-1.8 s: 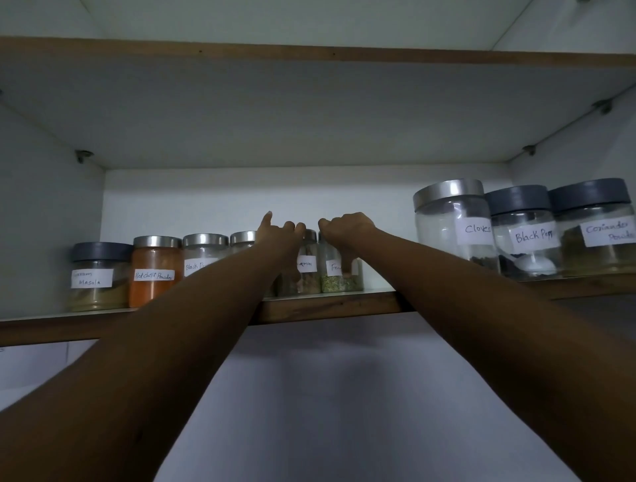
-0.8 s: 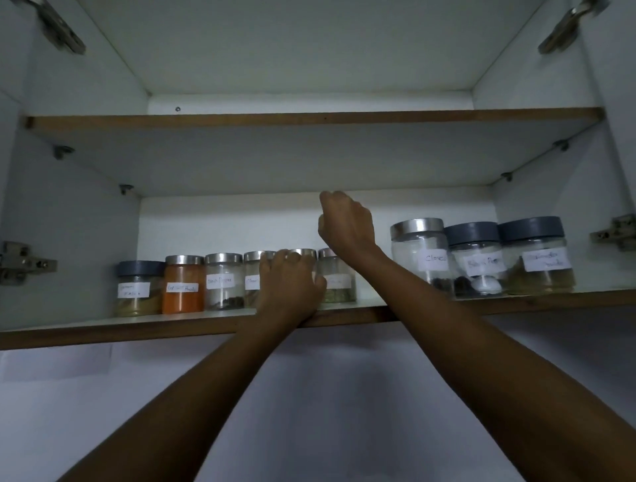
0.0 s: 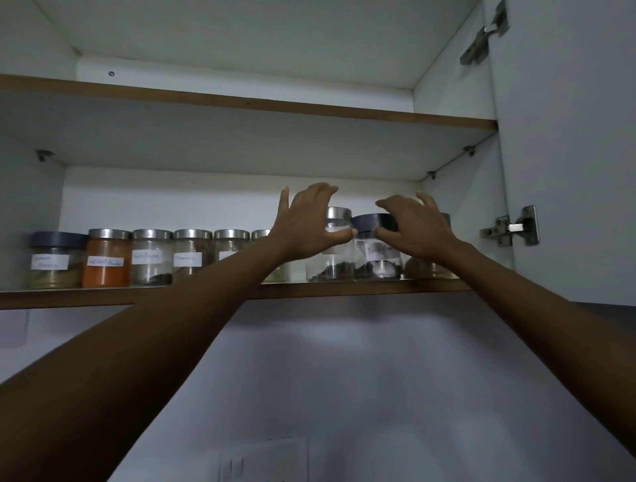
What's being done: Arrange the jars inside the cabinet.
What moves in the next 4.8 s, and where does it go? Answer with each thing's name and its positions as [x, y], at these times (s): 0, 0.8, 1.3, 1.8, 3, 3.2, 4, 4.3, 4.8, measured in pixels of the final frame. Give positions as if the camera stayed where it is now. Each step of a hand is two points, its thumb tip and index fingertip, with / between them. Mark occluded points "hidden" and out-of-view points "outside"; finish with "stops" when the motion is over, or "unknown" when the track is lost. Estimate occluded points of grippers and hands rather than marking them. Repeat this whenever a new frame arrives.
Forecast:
cloves jar with silver lid: [331, 248] [328, 246] [314, 249] [308, 253] stops
black pepper jar with grey lid: [377, 247] [371, 248] [354, 251] [343, 254] [337, 257] stops
left hand: [354, 228]/[335, 185] [333, 262]/[328, 210] [320, 265]/[314, 217] [313, 267]/[308, 222] [306, 267]/[307, 222] [313, 250]/[310, 209] [289, 249]/[284, 252] [299, 239]/[297, 241] [356, 285]/[350, 274]
right hand: [373, 224]/[377, 199] [376, 268]/[373, 224] [357, 267]/[355, 225] [344, 271]/[342, 231] [342, 263]/[332, 234] [344, 262]/[334, 234] [333, 251]/[337, 229] [340, 239]/[342, 237] [439, 248]/[435, 205]

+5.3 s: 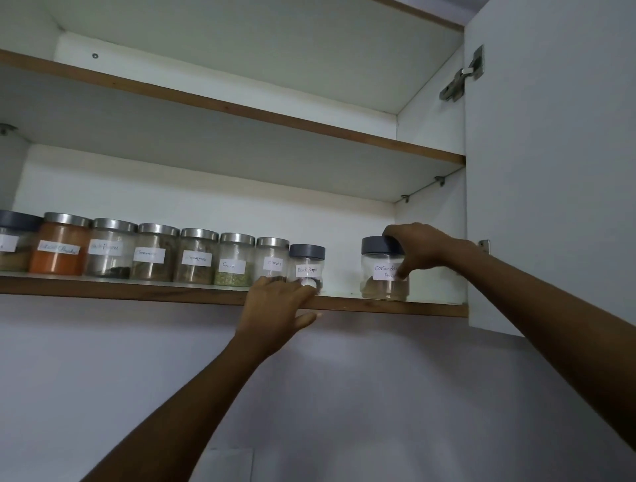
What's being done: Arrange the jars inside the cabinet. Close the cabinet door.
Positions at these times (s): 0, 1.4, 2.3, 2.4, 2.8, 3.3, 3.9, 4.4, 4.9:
coriander powder jar with grey lid: [385, 268] [340, 272] stops
wooden cabinet door with white scuff: [556, 159] [556, 159] [556, 159] [556, 159] [556, 159] [556, 159] [556, 159] outside outside
left hand: [323, 309]/[310, 297] [321, 296]/[298, 292] [320, 299]/[298, 294] [320, 299]/[299, 293] [316, 308]/[297, 298] [308, 342]/[300, 290] [582, 423]/[570, 402] outside unknown
right hand: [394, 277]/[385, 243] [345, 279]/[343, 254] [339, 284]/[345, 257] [337, 283]/[344, 251] [357, 266]/[360, 249] [479, 335]/[469, 332] outside unknown

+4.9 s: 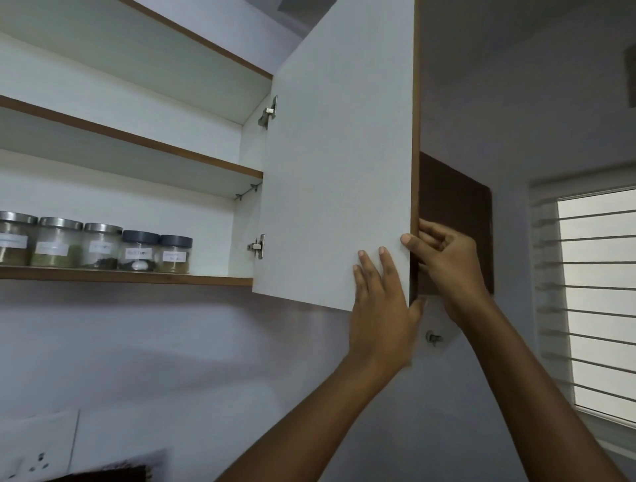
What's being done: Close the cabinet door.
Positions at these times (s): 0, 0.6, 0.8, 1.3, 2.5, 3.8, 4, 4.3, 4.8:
wooden cabinet door with white scuff: [343, 154] [300, 145] [285, 144] [231, 149] [174, 158] [161, 165] [170, 166] stops
left hand: [424, 292]/[383, 244] [312, 283]/[287, 227] [247, 284]/[236, 242] [96, 281]/[93, 263] outside outside outside unknown
right hand: [404, 234]/[409, 214] [282, 208]/[289, 190] [215, 198]/[227, 185] [75, 200]/[95, 198] outside/[28, 234] [10, 309]/[41, 255] outside outside unknown

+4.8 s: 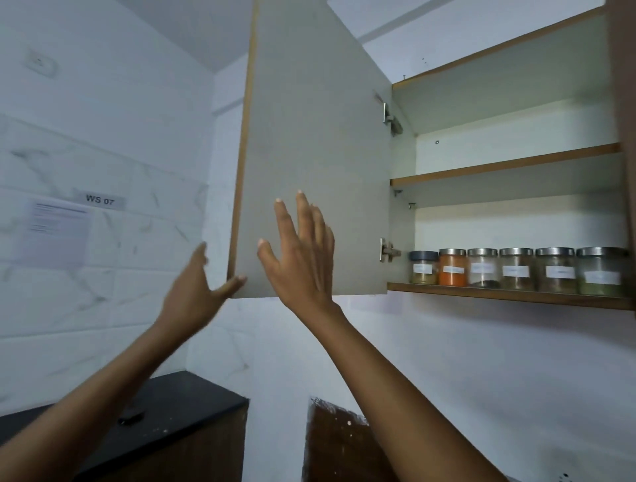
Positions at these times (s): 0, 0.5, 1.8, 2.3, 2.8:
plain wooden cabinet door: [313, 159] [325, 154] [482, 175] [482, 179] [470, 186]
left hand: [246, 278]/[208, 245] [277, 284]/[265, 262] outside/[591, 276] outside/[613, 285] [635, 334]/[611, 288]
right hand: [264, 239]/[278, 203] [268, 227]/[281, 189] [606, 258]/[628, 215] outside [628, 289]/outside

